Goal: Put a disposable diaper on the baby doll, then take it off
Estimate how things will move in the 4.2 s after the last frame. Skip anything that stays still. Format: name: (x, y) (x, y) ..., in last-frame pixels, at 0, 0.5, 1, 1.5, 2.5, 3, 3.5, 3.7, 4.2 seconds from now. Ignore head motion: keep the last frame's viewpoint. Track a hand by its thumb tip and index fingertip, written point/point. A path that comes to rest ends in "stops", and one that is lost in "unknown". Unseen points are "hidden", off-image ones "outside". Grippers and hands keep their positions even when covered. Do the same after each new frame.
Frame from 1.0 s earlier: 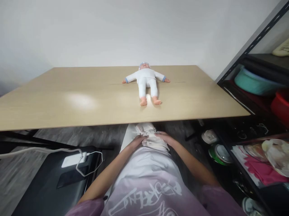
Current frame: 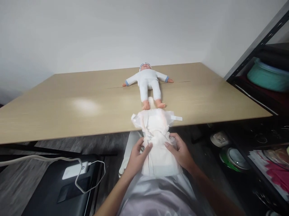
baby doll in white suit: (148, 80) (148, 80) (148, 80) (148, 80) (152, 74) (151, 75) (148, 75) (144, 73) (145, 78)
white disposable diaper: (158, 141) (159, 139) (152, 129) (151, 125) (151, 117) (145, 100) (146, 98) stops
left hand: (152, 143)/(150, 144) (155, 144)/(154, 144) (141, 133)/(142, 134) (147, 105)/(160, 103) (153, 71)/(153, 67) (148, 59)/(149, 57) (148, 58)/(149, 59) (151, 70)/(151, 66) (140, 91)/(142, 86)
right hand: (165, 143)/(167, 139) (165, 133)/(164, 126) (149, 123)/(145, 115) (149, 125)/(144, 114) (145, 105)/(142, 99) (141, 88)/(140, 86) unknown

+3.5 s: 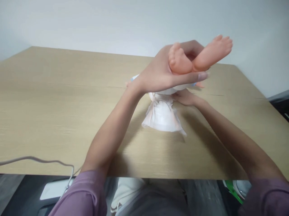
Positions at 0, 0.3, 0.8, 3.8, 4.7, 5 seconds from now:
baby doll in white suit: (174, 84) (168, 79) (165, 85) (165, 90) stops
white disposable diaper: (162, 115) (164, 115) (164, 115) (164, 100) (161, 106) (162, 104)
left hand: (215, 73)/(206, 69) (203, 95)/(201, 83) (162, 116)/(165, 105) (154, 81)/(150, 89) (184, 104)/(179, 97) (182, 104)/(179, 93)

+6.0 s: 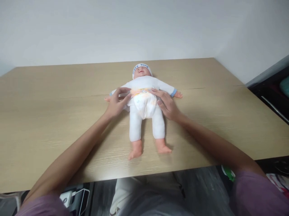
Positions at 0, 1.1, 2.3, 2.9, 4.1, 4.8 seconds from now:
left hand: (131, 95)/(130, 92) (136, 88)/(132, 97) (134, 106)/(132, 103) (146, 118)/(139, 118) (145, 116)/(140, 119) (144, 116)/(135, 115)
right hand: (158, 101)/(150, 93) (132, 99)/(131, 86) (142, 111)/(139, 112) (153, 119)/(154, 116) (151, 124)/(150, 118) (150, 123)/(150, 118)

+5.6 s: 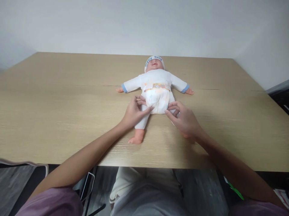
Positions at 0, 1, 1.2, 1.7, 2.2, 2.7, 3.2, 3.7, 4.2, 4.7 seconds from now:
left hand: (154, 108)/(144, 101) (152, 102)/(151, 106) (151, 102)/(150, 107) (150, 100)/(148, 106) (149, 100)/(148, 105) (148, 100)/(146, 106) (148, 100)/(147, 105) (137, 104)/(138, 103) (143, 87)/(137, 76) (140, 88)/(137, 80)
right hand: (166, 111)/(169, 108) (164, 109)/(165, 111) (164, 109)/(166, 112) (166, 108)/(169, 112) (166, 107)/(169, 111) (167, 107)/(169, 111) (168, 107)/(170, 108) (178, 109)/(177, 108) (173, 88)/(177, 78) (171, 87)/(176, 80)

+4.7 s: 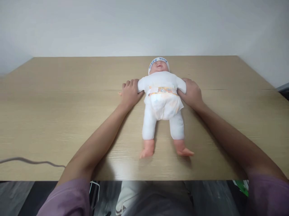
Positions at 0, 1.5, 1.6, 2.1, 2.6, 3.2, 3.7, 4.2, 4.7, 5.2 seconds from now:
baby doll in white suit: (162, 90) outside outside outside stops
white disposable diaper: (164, 104) outside outside outside outside outside outside outside outside outside
right hand: (176, 89)/(180, 82) (185, 215)/(178, 202) outside/(184, 210) outside outside outside outside (145, 198)/(150, 198) (172, 191)/(172, 180) (188, 209)/(179, 197)

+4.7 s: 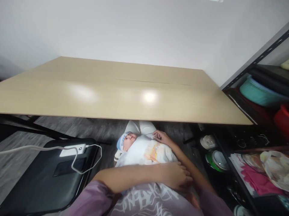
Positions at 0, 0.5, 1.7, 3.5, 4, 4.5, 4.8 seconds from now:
baby doll in white suit: (144, 155) (144, 155) (144, 159) (146, 161) stops
white disposable diaper: (159, 154) (160, 155) (162, 162) hidden (147, 127) stops
left hand: (189, 194)/(187, 184) (189, 191)/(187, 182) (179, 157)/(181, 153) (166, 174)/(167, 161) stops
right hand: (152, 138)/(153, 136) (160, 139)/(156, 141) (148, 169)/(143, 159) unknown

